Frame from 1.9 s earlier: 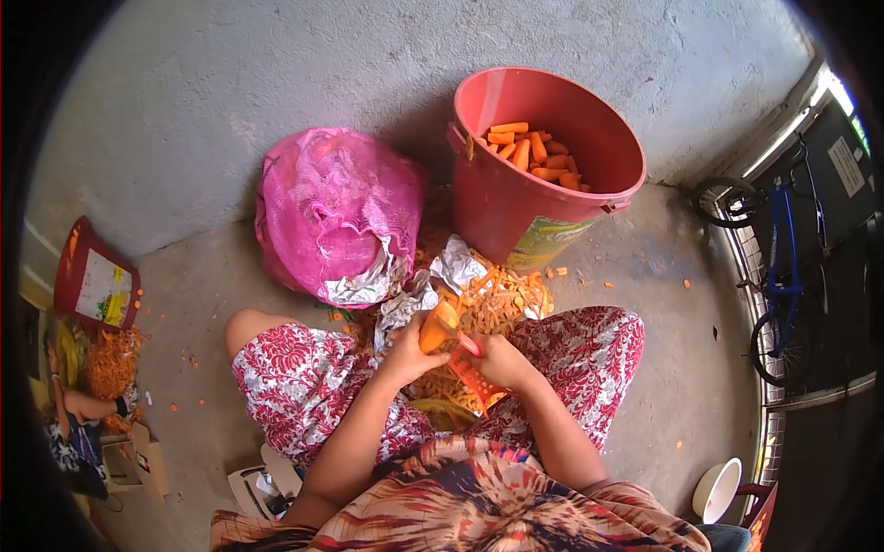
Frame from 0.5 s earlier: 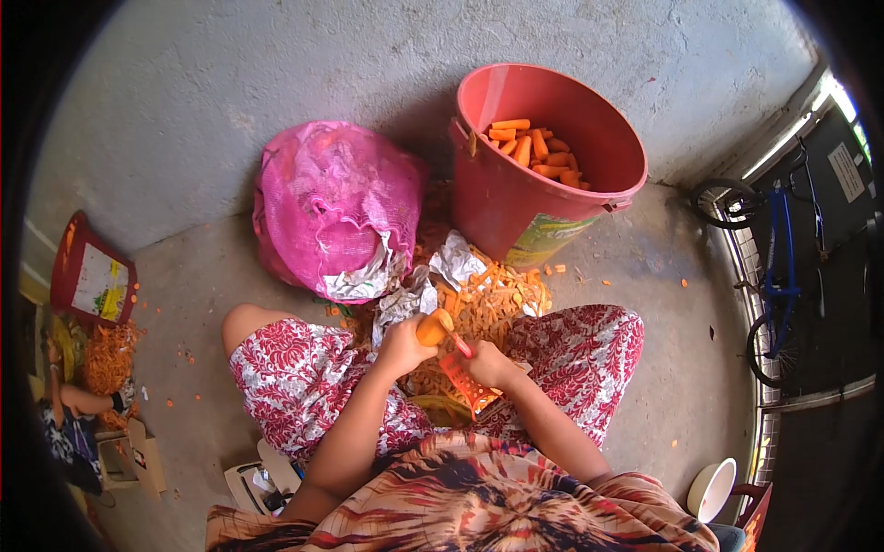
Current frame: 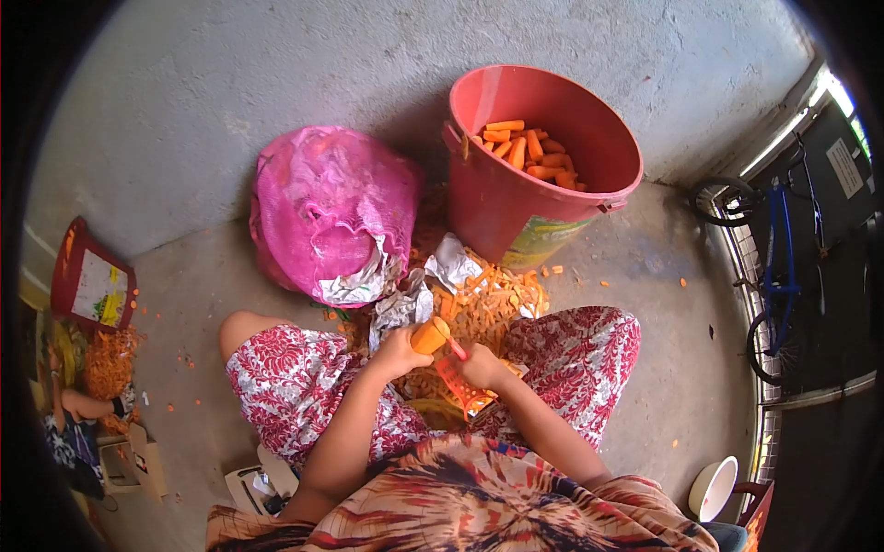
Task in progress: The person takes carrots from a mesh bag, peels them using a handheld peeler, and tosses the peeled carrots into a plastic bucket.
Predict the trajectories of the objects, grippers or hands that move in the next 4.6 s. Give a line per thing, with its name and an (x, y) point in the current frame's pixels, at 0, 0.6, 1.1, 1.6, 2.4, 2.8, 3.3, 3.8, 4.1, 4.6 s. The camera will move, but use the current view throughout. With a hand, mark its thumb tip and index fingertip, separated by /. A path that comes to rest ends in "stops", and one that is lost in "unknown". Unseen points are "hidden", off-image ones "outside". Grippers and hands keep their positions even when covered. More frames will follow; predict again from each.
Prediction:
thick carrot: (430, 337) (444, 356) (438, 349) hidden hidden hidden hidden hidden hidden hidden
orange grater-style peeler: (463, 384) (472, 395) (460, 397) (475, 399) (432, 380) (426, 372) (428, 379) (424, 373) (422, 373) (441, 378)
red-handled knife: (453, 344) (442, 360) (434, 371) (432, 363) (409, 354) (402, 350) (406, 355) (403, 349) (399, 346) (412, 345)
left hand: (433, 357)/(429, 338) (434, 377)/(446, 368) (418, 357)/(424, 341) (441, 209)/(425, 211) (319, 230)/(316, 228) (327, 241)/(319, 239) (330, 231)/(322, 234) (324, 226)/(315, 234) (317, 220)/(310, 229) (303, 195)/(300, 204)
right hand: (457, 364)/(455, 365) (449, 367)/(453, 365) (449, 390)/(448, 391) (445, 375)/(451, 378) (420, 361)/(429, 365) (413, 355)/(421, 355) (416, 360)/(423, 359) (414, 355)/(422, 356) (408, 354)/(419, 354) (428, 358)/(433, 356)

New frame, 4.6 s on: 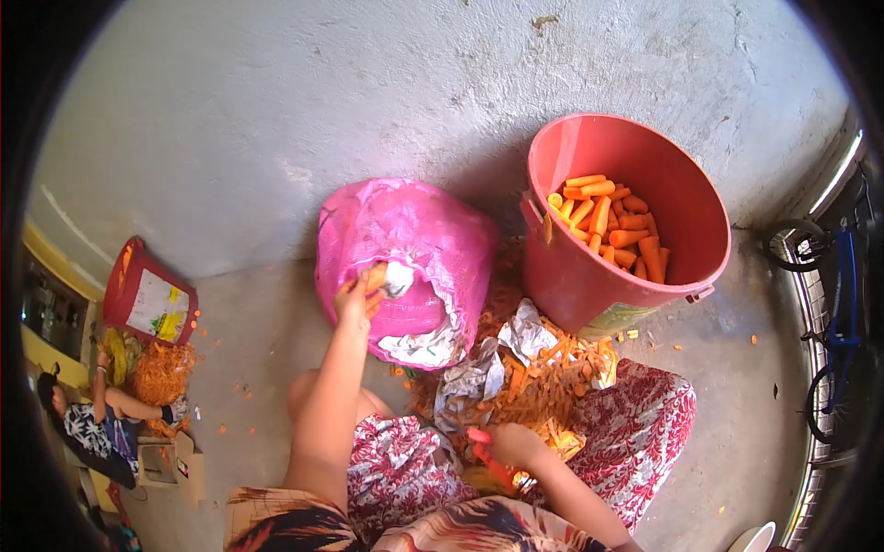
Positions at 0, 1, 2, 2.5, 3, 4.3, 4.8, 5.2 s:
thick carrot: (372, 280) (496, 433) (513, 467) (520, 481) (517, 464) (512, 458) (508, 463) (517, 457)
orange grater-style peeler: (500, 468) (572, 430) (565, 416) (590, 377) (532, 445) (530, 444) (569, 405) (529, 438)
red-handled knife: (475, 433) (628, 398) (624, 384) (635, 359) (581, 410) (586, 409) (624, 378) (577, 400)
left hand: (368, 270)/(366, 276) (485, 404)/(510, 414) (509, 438)/(535, 447) (521, 447)/(542, 464) (515, 428)/(535, 427) (510, 426)/(531, 430) (505, 438)/(526, 443) (508, 425)/(530, 428)
right hand: (490, 448)/(495, 444) (599, 395)/(587, 403) (596, 386)/(586, 386) (624, 359)/(620, 359) (561, 408)/(554, 409) (560, 407)/(556, 422) (597, 377)/(586, 379) (553, 404)/(549, 408)

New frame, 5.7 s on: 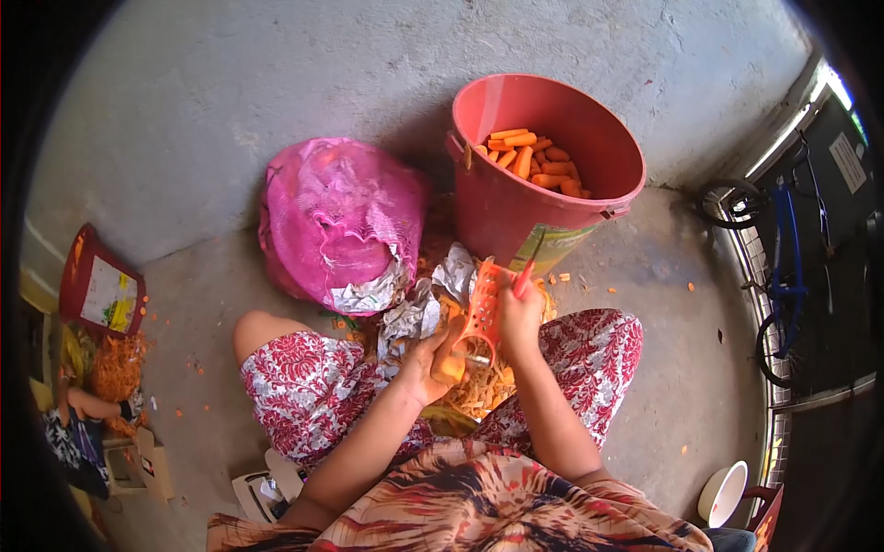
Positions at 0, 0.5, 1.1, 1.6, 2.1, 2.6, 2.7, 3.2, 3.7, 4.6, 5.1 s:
orange grater-style peeler: (482, 309) (484, 298) (472, 323) (513, 292) (476, 325) (480, 318) (471, 326) (526, 285) (487, 311) (497, 298) (470, 325)
red-handled knife: (526, 273) (525, 273) (520, 287) (564, 268) (517, 292) (527, 281) (520, 285) (571, 263) (532, 283) (537, 276) (518, 284)
left hand: (440, 332)/(464, 329) (456, 336)/(476, 346) (448, 321)/(470, 326) (444, 333)/(467, 340) (455, 331)/(478, 339) (449, 324)/(468, 327) (448, 322)/(469, 322) (448, 344)/(471, 355) (449, 332)/(471, 348) (453, 336)/(473, 347) (450, 326)/(469, 325)
right hand: (504, 270)/(493, 277) (509, 268)/(506, 277) (500, 282)/(494, 298) (541, 263)/(533, 261) (502, 285)/(499, 298) (501, 279)/(493, 287) (494, 286)/(486, 297) (552, 256)/(547, 257) (516, 279)/(512, 287) (522, 270)/(523, 286) (493, 283)/(485, 292)

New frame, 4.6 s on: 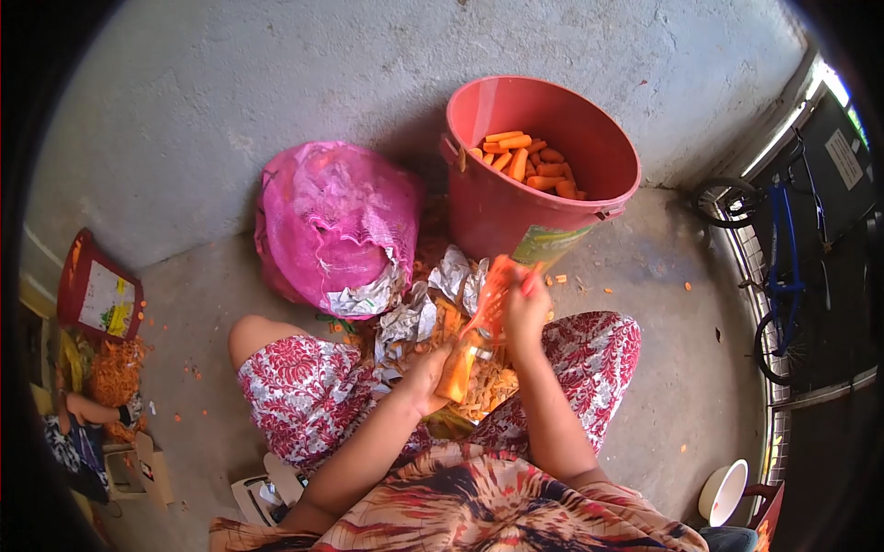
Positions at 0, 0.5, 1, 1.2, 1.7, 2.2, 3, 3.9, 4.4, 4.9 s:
thick carrot: (457, 370) (451, 362) (454, 364) (458, 379) (437, 355) (453, 374) (423, 339) (431, 382) (434, 321) (438, 350)
orange grater-style peeler: (492, 301) (465, 329) (464, 334) (511, 287) (478, 337) (502, 308) (465, 388) (462, 402) (467, 379) (464, 384)
red-handled knife: (532, 279) (513, 287) (504, 296) (553, 261) (530, 303) (549, 289) (458, 347) (463, 336) stops
left hand: (448, 340)/(468, 350) (445, 329)/(465, 328) (444, 330)/(465, 328) (454, 353)/(474, 354) (432, 336)/(447, 330) (447, 350)/(469, 351) (432, 352)/(423, 332) (430, 361)/(459, 378) (440, 331)/(432, 310) (444, 362)/(438, 332)
right hand: (517, 273)/(518, 289) (488, 286)/(479, 295) (487, 295)/(482, 302) (541, 258)/(536, 256) (504, 300)/(499, 317) (532, 282)/(525, 282) (461, 368)/(456, 367) (444, 376)/(443, 372) (458, 346)/(463, 355) (456, 347)/(455, 339)

